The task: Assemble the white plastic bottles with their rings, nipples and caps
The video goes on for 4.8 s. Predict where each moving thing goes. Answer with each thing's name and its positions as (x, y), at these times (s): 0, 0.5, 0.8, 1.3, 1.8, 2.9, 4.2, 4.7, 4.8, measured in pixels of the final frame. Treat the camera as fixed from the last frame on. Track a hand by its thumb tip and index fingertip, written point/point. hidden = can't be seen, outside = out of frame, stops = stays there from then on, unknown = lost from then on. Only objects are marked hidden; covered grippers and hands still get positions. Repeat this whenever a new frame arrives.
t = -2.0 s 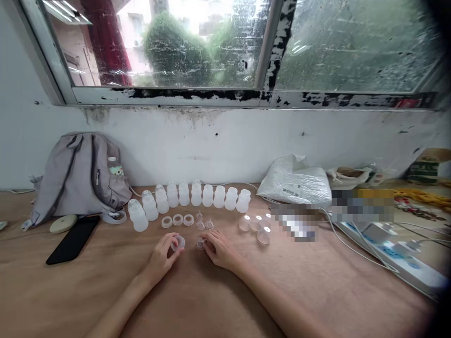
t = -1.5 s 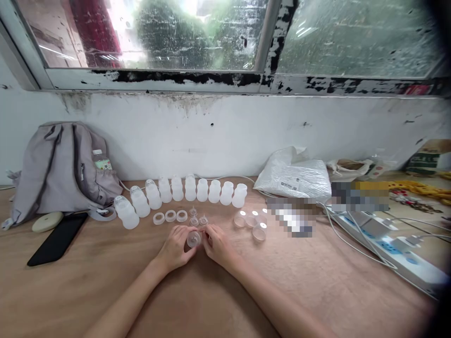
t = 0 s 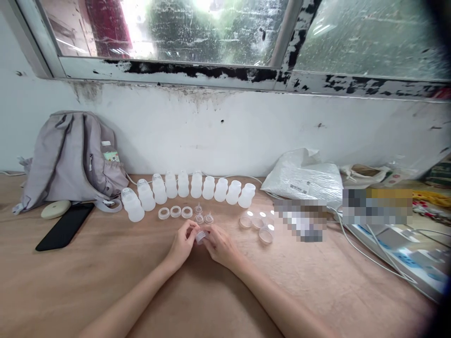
white plastic bottle: (209, 188) (209, 188) (209, 188) (209, 188) (209, 188) (219, 227) (207, 230) stops
white screw ring: (201, 236) (210, 230) (209, 231) (209, 227) (200, 227) (195, 223) (191, 225) stops
clear silicone nipple: (201, 234) (207, 232) (206, 231) (203, 224) (196, 225) (191, 222) (186, 224) stops
left hand: (198, 227)/(200, 231) (203, 230)/(209, 224) (202, 236)/(207, 223) (199, 227)/(200, 218) (196, 223)/(200, 224) (191, 220)/(193, 224) (191, 222)/(191, 222) (189, 225)/(189, 218) (189, 223)/(189, 218)
right hand: (206, 239)/(201, 232) (213, 229)/(214, 228) (211, 231)/(212, 226) (208, 226)/(210, 223) (207, 222)/(206, 221) (226, 219)/(226, 218) (208, 238)/(204, 218) stops

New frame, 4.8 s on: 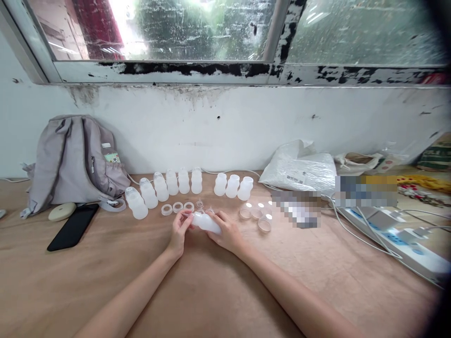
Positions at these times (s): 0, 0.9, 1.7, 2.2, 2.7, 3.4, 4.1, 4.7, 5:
white plastic bottle: (208, 223) (206, 232) (206, 232) (210, 231) (199, 233) (200, 244) (196, 230) (204, 239) (206, 238)
white screw ring: (194, 219) (195, 217) (196, 217) (197, 217) (191, 221) (189, 227) (195, 210) (212, 219) (213, 218)
clear silicone nipple: (189, 216) (191, 212) (193, 212) (193, 212) hidden hidden (195, 202) (214, 212) (217, 211)
clear bottle cap: (245, 211) (245, 211) (245, 211) (245, 211) (245, 211) (245, 211) (246, 201) (229, 197) (218, 212)
left hand: (192, 218)/(191, 213) (191, 214)/(195, 209) (193, 214)/(196, 214) (194, 216)/(198, 217) (189, 212)/(200, 212) (191, 217)/(194, 220) (198, 216)/(203, 216) (209, 230)/(212, 228) (209, 229)/(213, 224)
right hand: (210, 231)/(205, 213) (204, 232)/(203, 225) (201, 232)/(202, 226) (209, 225)/(203, 228) (197, 241)/(200, 227) (201, 228)/(193, 242) (245, 202)/(243, 199) (234, 192)/(231, 194) (221, 203)/(219, 206)

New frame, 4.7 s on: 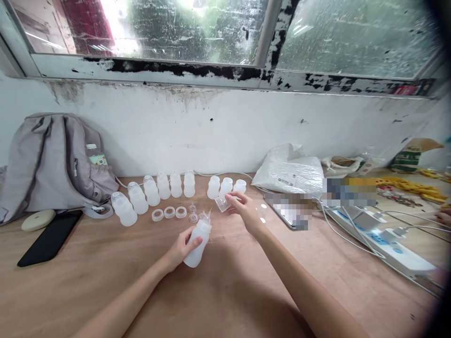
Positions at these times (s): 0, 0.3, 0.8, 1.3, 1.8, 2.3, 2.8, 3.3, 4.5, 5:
white plastic bottle: (197, 246) (198, 245) (200, 247) (199, 247) (197, 220) (202, 187) stops
white screw ring: (204, 224) (206, 224) (207, 227) (206, 228) (206, 205) (203, 177) stops
clear bottle cap: (223, 202) (211, 217) (209, 221) (208, 222) (210, 199) (203, 173) (200, 173) stops
white screw ring: (181, 212) (181, 212) (181, 212) (181, 212) (181, 212) (181, 212) (181, 212) (181, 212) (195, 227) (194, 231)
clear silicone nipple: (203, 216) (203, 216) (203, 216) (203, 216) (203, 216) (203, 216) (203, 216) (203, 216) (199, 225) (195, 229)
left hand: (202, 237)/(205, 234) (202, 236)/(206, 230) (209, 247)/(206, 233) (209, 248)/(206, 233) (182, 225)/(189, 218) (179, 226)/(180, 224) (181, 227)/(182, 224) (175, 229)/(182, 225) (197, 234)/(199, 220) (198, 237)/(198, 225)
right hand: (227, 196)/(225, 198) (214, 208)/(212, 211) (210, 215)/(207, 215) (207, 218)/(206, 215) (205, 203)/(204, 194) (202, 179)/(201, 170) (199, 179)/(198, 169) (201, 203)/(198, 196) (208, 228)/(198, 224) (208, 229)/(199, 227)

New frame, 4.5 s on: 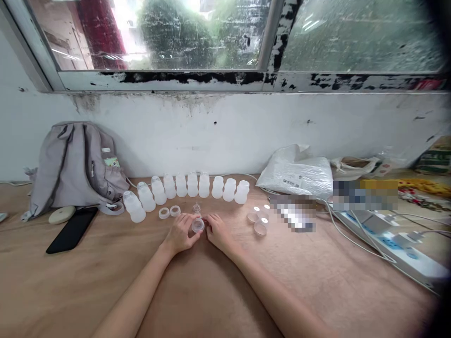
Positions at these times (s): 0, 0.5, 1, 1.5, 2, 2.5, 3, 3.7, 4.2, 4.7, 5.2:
white plastic bottle: (217, 188) (217, 188) (217, 188) (217, 188) (217, 188) (217, 188) (217, 188) (217, 188) (217, 188) (216, 187) (214, 212)
clear silicone nipple: (202, 224) (199, 228) (199, 227) (195, 224) (204, 222) (204, 226) (204, 223) (198, 223) (195, 222) (190, 222) (186, 222)
left hand: (200, 232)/(201, 218) (201, 234)/(201, 223) (203, 235)/(203, 221) (193, 220)/(196, 223) (203, 228)/(206, 219) (202, 231)/(205, 221) (204, 229)/(205, 220) (200, 220)/(201, 218) (197, 218)/(199, 221) (190, 215)/(190, 225) (186, 213)/(189, 226)
right hand: (211, 227)/(201, 223) (211, 228)/(202, 225) (210, 227)/(202, 224) (200, 232)/(195, 226) (209, 224)/(208, 223) (208, 226)/(208, 224) (209, 225)/(209, 221) (205, 221)/(203, 221) (209, 218)/(207, 215) (215, 192)/(216, 182) (211, 211)/(212, 210)

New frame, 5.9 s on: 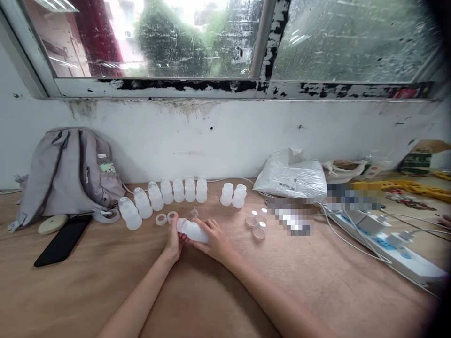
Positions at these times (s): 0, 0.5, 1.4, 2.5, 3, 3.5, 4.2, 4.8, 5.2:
left hand: (179, 215)/(184, 229) (185, 218)/(185, 227) (186, 219)/(186, 218) (185, 219)/(184, 223) (184, 219)/(183, 211) (191, 222)/(188, 216) (192, 217)/(184, 216) (192, 218)/(186, 215) (190, 216)/(189, 209)
right hand: (194, 241)/(194, 220) (200, 237)/(195, 219) (199, 235)/(201, 222) (199, 237)/(198, 222) (197, 237)/(199, 222) (198, 235)/(200, 221) (189, 239)/(193, 231) (189, 253)/(190, 230) (188, 241)/(190, 227)

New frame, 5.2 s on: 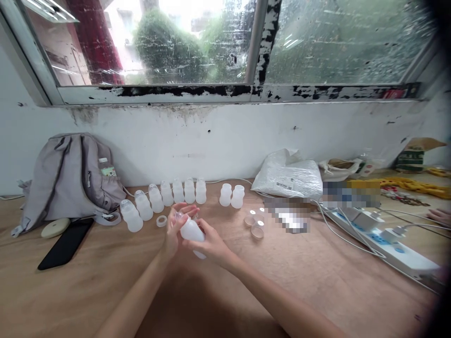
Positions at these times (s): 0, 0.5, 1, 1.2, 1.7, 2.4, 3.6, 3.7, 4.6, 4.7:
white plastic bottle: (195, 238) (198, 232) (199, 235) (201, 237) (202, 239) (189, 240) (196, 237) (193, 235) (210, 208) (213, 202)
white screw ring: (185, 223) (201, 213) (206, 218) (209, 221) (213, 223) (204, 238) (208, 235) (207, 234) (220, 197) (218, 191)
clear silicone nipple: (179, 217) (202, 205) (209, 210) (213, 214) (217, 216) hidden hidden hidden hidden hidden
clear bottle cap: (249, 218) (249, 218) (249, 216) (235, 205) (218, 216) (211, 236) (213, 233) (212, 232) (222, 194) (218, 188)
left hand: (189, 216)/(189, 209) (195, 221)/(197, 215) (202, 229)/(198, 219) (204, 231)/(201, 221) (206, 234)/(205, 224) (183, 218)/(188, 217) (187, 221)/(192, 225) (185, 220)/(190, 223) (172, 219)/(174, 218) (172, 219)/(175, 218)
right hand: (188, 240)/(190, 227) (214, 211)/(214, 215) (248, 217)/(249, 212) (238, 206)/(237, 203) (220, 213)/(217, 211) (205, 222)/(208, 228) (214, 218)/(210, 225) (216, 217)/(210, 224) (220, 198)/(224, 189) (216, 190)/(218, 182)

